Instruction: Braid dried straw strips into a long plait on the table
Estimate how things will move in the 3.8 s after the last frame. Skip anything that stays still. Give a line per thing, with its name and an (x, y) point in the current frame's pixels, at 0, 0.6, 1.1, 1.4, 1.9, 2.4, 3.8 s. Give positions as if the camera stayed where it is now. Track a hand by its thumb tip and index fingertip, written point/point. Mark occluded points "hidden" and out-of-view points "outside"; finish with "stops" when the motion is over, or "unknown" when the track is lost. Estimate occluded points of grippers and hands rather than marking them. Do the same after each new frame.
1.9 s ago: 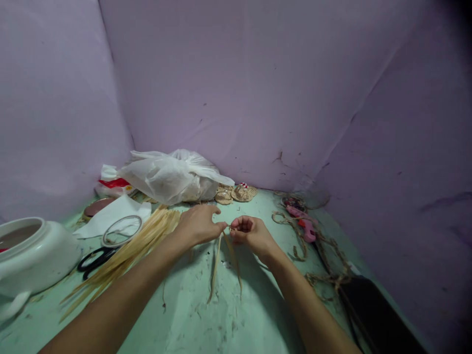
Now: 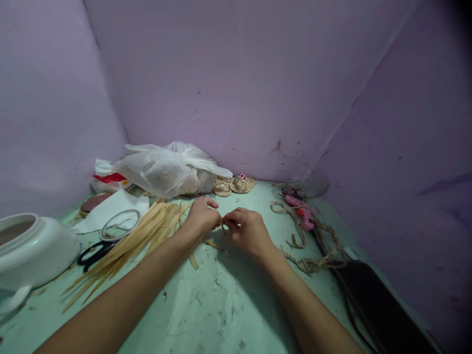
straw plait with loose strands: (222, 226) (225, 224) (232, 224) (237, 225) (238, 210) stops
left hand: (218, 223)/(217, 208) (225, 221)/(222, 215) (231, 225)/(233, 219) (237, 215)/(239, 214) (237, 200)/(237, 202) (238, 200)/(234, 199) (235, 210)/(234, 213)
right hand: (230, 223)/(221, 224) (233, 220)/(232, 222) (239, 217)/(238, 218) (242, 212)/(242, 214) (242, 199)/(240, 203) (241, 200)/(240, 201) (246, 210)/(245, 213)

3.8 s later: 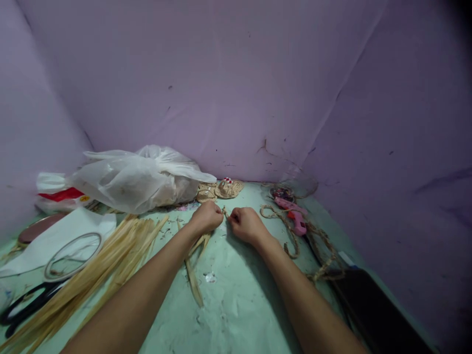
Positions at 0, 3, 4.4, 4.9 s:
left hand: (220, 219)/(219, 224) (220, 219)/(216, 218) (219, 214)/(223, 215) unknown

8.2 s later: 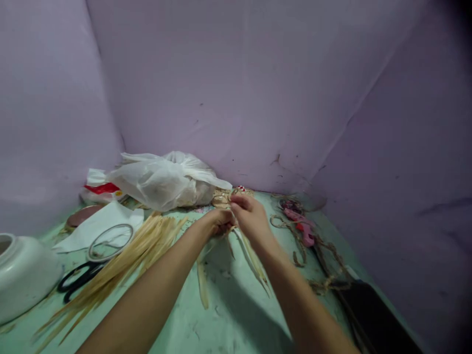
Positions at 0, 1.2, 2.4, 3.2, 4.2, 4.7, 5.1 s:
straw plait with loose strands: (233, 225) (245, 238) (234, 228) stops
right hand: (226, 208)/(223, 202) (239, 229)/(241, 229) (237, 236)/(234, 235) (237, 227)/(238, 229) (239, 230)/(237, 229) (244, 232)/(241, 229) (240, 238)/(236, 236)

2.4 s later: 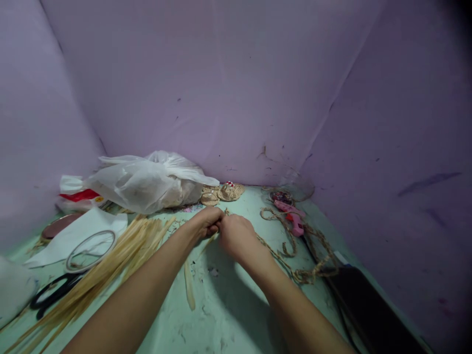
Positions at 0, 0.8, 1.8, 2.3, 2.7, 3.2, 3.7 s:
right hand: (224, 233)/(222, 231) (226, 224)/(227, 226) (228, 226)/(226, 225) (233, 228)/(230, 225) (227, 235)/(224, 233) (228, 225)/(225, 226) (225, 227)/(228, 228)

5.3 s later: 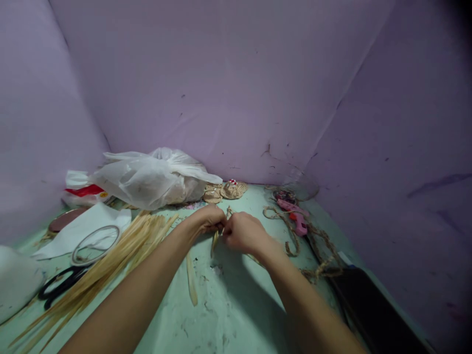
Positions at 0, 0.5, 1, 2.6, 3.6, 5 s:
straw plait with loose strands: (223, 226) (225, 226) (237, 237) (224, 228) (229, 230) (228, 230)
single dried straw strip: (190, 266) (190, 266) (190, 266) (190, 266) (187, 264) (226, 226)
right hand: (227, 235)/(228, 236) (228, 224)/(229, 227) (230, 228)/(234, 227) (229, 229)/(231, 233) stops

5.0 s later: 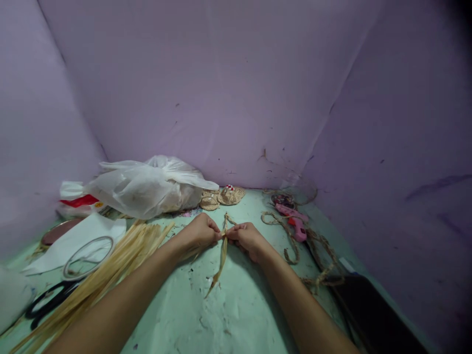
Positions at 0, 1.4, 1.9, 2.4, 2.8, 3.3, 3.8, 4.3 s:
single dried straw strip: (220, 235) hidden (255, 264) (265, 278) (262, 286) (255, 290) (250, 283) (249, 285)

